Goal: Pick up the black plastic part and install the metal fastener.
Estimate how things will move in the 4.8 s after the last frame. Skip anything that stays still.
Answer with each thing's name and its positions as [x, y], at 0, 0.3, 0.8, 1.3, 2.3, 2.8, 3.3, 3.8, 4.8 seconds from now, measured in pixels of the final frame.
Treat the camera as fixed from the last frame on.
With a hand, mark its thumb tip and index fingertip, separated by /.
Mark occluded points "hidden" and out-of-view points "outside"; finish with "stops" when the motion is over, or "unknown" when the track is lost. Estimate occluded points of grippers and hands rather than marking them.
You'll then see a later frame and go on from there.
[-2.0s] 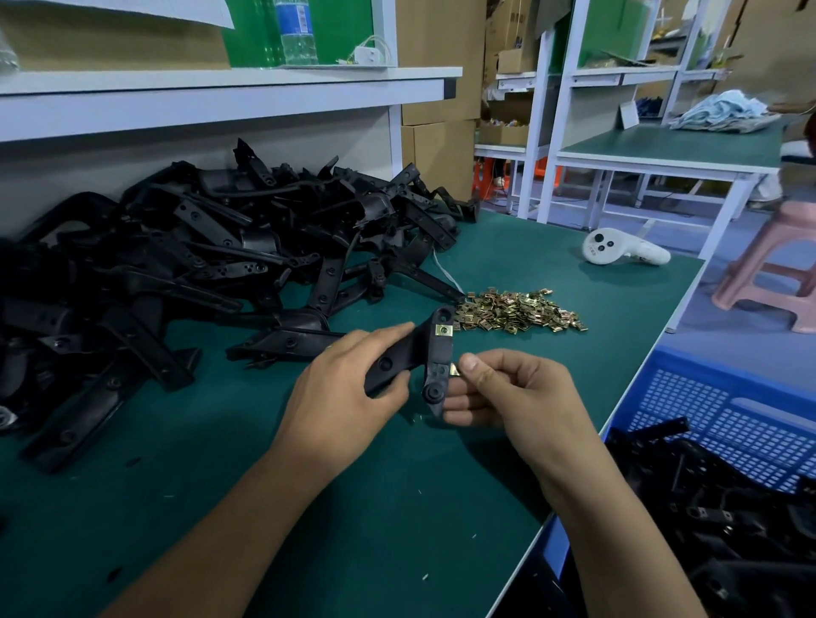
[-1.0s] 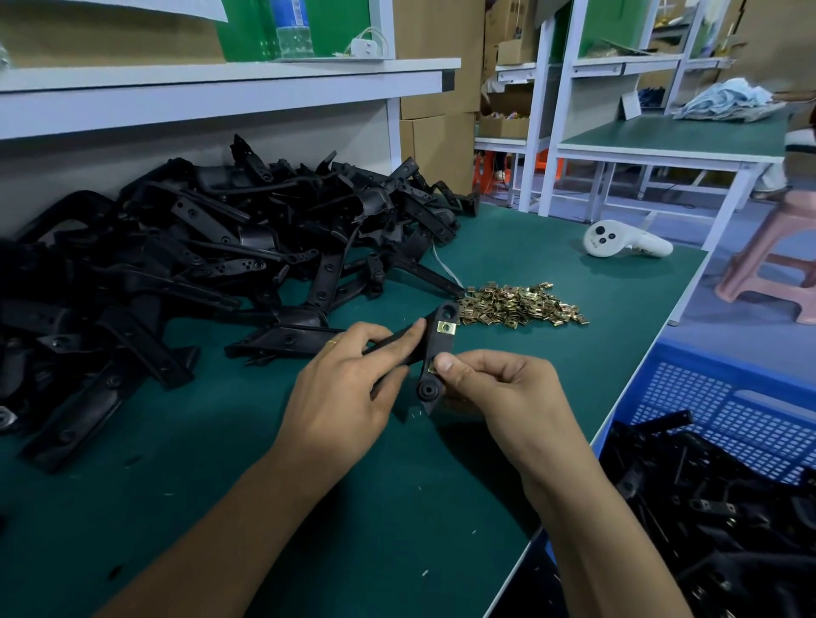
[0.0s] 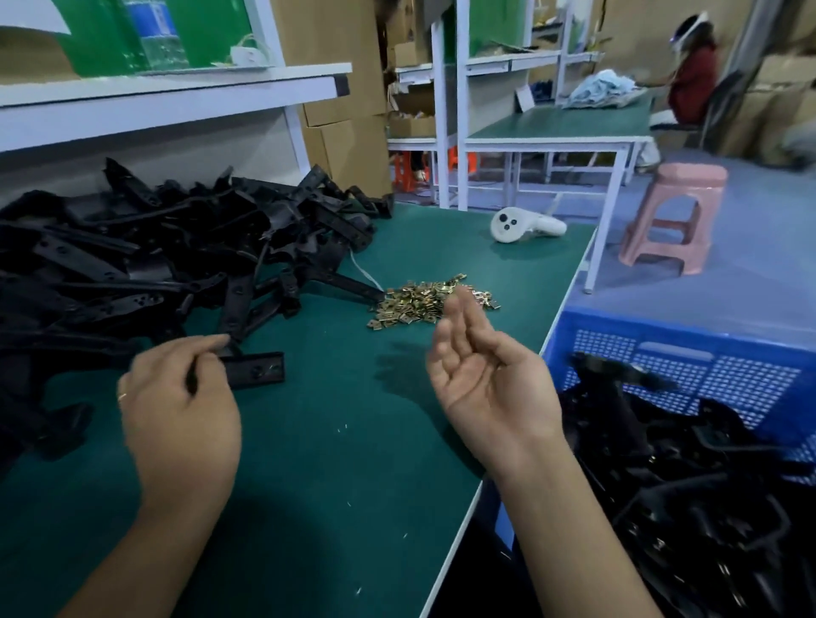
black plastic bracket: [236, 370] [236, 373] [203, 403] [200, 383] [359, 393] [361, 382] [344, 389] [340, 388] [335, 371]
brass clip fastener: hidden hidden hidden hidden hidden hidden [363, 368] [369, 351] [389, 329]
left hand: [195, 353]/[226, 340] [241, 371]/[234, 338] [304, 405]/[330, 383] [314, 380]/[309, 389] [251, 402]/[285, 370] [386, 422]/[360, 389] [380, 417]/[344, 376] [356, 414]/[354, 349] [376, 410]/[322, 319]
right hand: [461, 331]/[447, 291] [414, 355]/[381, 348] [408, 362]/[407, 324] [396, 354]/[413, 317] [414, 338]/[427, 332] [401, 366]/[394, 357] [370, 373]/[363, 368] [375, 358]/[380, 349] [389, 335]/[383, 344]

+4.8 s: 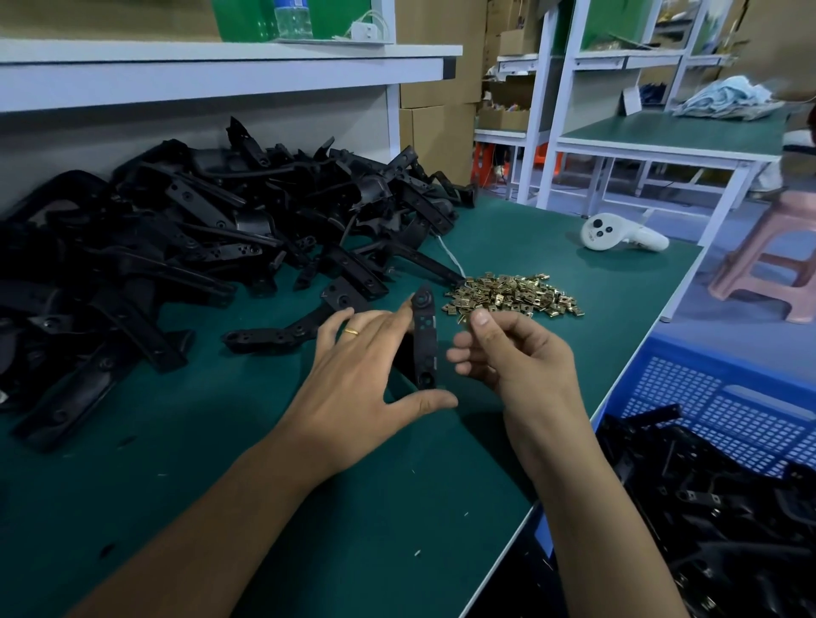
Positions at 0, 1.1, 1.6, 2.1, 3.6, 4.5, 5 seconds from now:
black plastic bracket: [421, 344] [421, 345] [421, 346] [421, 347] [405, 356] [427, 364] [417, 358]
brass clip fastener: [477, 313] [451, 327] [447, 326] [439, 329] [417, 339] [439, 343] [430, 338]
left hand: [457, 389]/[413, 293] [451, 377]/[407, 294] [453, 376]/[408, 298] [448, 382]/[416, 297] [438, 390]/[403, 342] [456, 415]/[428, 347] [454, 407]/[421, 346]
right hand: [477, 319]/[468, 328] [460, 328]/[459, 328] [459, 334]/[458, 321] [459, 337]/[452, 329] [487, 352]/[494, 354] [487, 351]/[494, 339] [484, 359]/[482, 346]

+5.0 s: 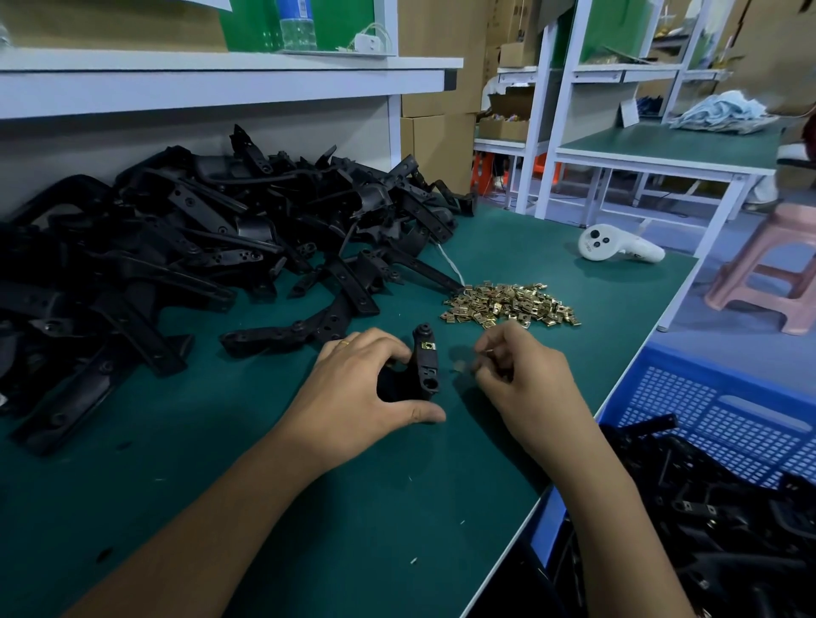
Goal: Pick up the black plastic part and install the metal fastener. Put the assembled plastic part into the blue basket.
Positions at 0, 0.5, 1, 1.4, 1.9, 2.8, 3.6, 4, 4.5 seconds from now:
black plastic bracket: [416, 366] [406, 352] [409, 353] [411, 354] [407, 350] [399, 343] [425, 348] [651, 274] hidden
black plastic bracket: [288, 335] [288, 335] [288, 335] [288, 335] [288, 335] [288, 335] [288, 335] [288, 335] [352, 321]
brass clip fastener: [428, 345] [414, 329] [415, 331] [418, 334] [410, 327] [400, 323] [429, 328] hidden hidden
brass clip fastener: [485, 356] [470, 354] [436, 367] [434, 370] [428, 361] [417, 356] [430, 366] hidden hidden
left hand: [451, 415]/[419, 354] [440, 402]/[406, 336] [443, 406]/[411, 344] [445, 405]/[408, 348] [439, 393]/[398, 343] [422, 387]/[385, 345] [440, 395]/[412, 327] [295, 308]/[266, 309] [317, 324]/[304, 344]
right hand: [481, 367]/[479, 354] [472, 356]/[473, 354] [447, 368]/[447, 368] [446, 370]/[448, 371] [437, 357]/[435, 361] [427, 365]/[425, 355] [439, 351]/[440, 333] [577, 326]/[553, 306] [463, 376]/[468, 368]

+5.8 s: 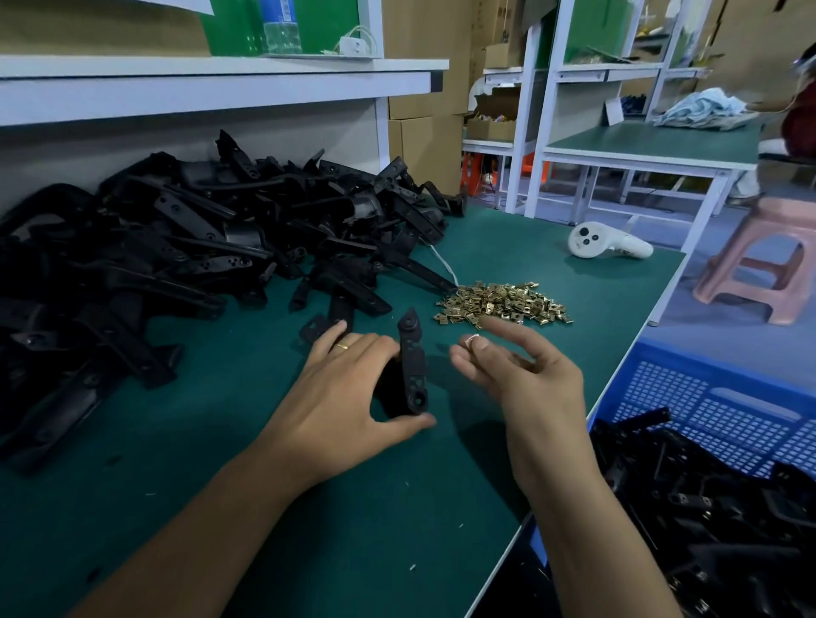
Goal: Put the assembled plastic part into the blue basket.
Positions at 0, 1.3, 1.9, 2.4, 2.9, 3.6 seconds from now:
black plastic bracket: [405, 370] [415, 367] [414, 371] [412, 369] [406, 352] [409, 351]
brass clip fastener: [471, 340] [424, 343] [424, 345] [424, 345] [409, 330] [415, 330]
brass clip fastener: hidden hidden [493, 337] [493, 337] [466, 362] [432, 372]
left hand: [435, 416]/[403, 370] [447, 416]/[419, 354] [442, 412]/[413, 360] [442, 411]/[412, 357] [436, 400]/[400, 353] [431, 396]/[402, 339]
right hand: [477, 343]/[478, 328] [482, 323]/[478, 326] [521, 355]/[519, 321] [496, 349]/[489, 331] [471, 362]/[473, 366] [444, 374]/[435, 364]

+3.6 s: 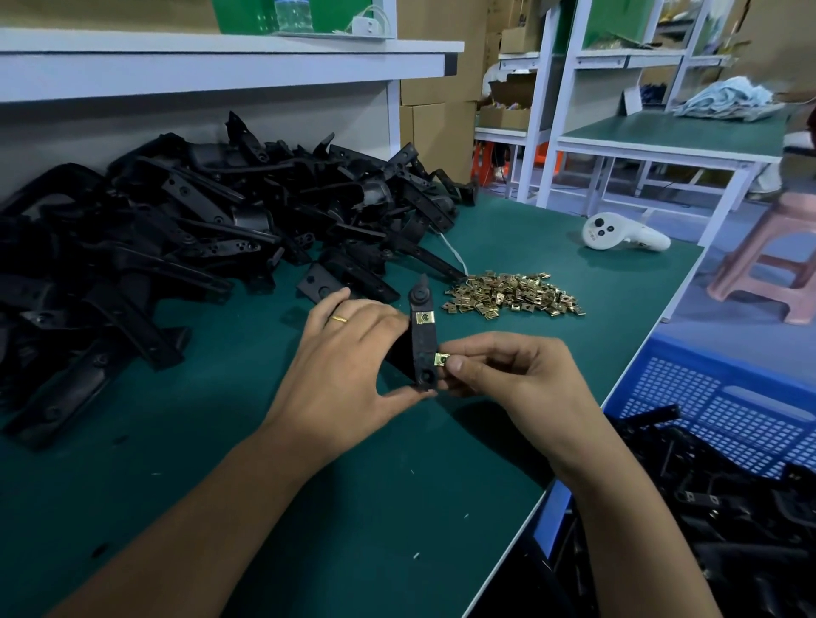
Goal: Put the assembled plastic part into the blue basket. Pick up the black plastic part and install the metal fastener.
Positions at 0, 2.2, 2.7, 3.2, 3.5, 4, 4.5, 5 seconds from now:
black plastic bracket: [326, 280] [326, 280] [326, 280] [326, 280] [326, 280] [374, 334] [386, 336] [386, 336]

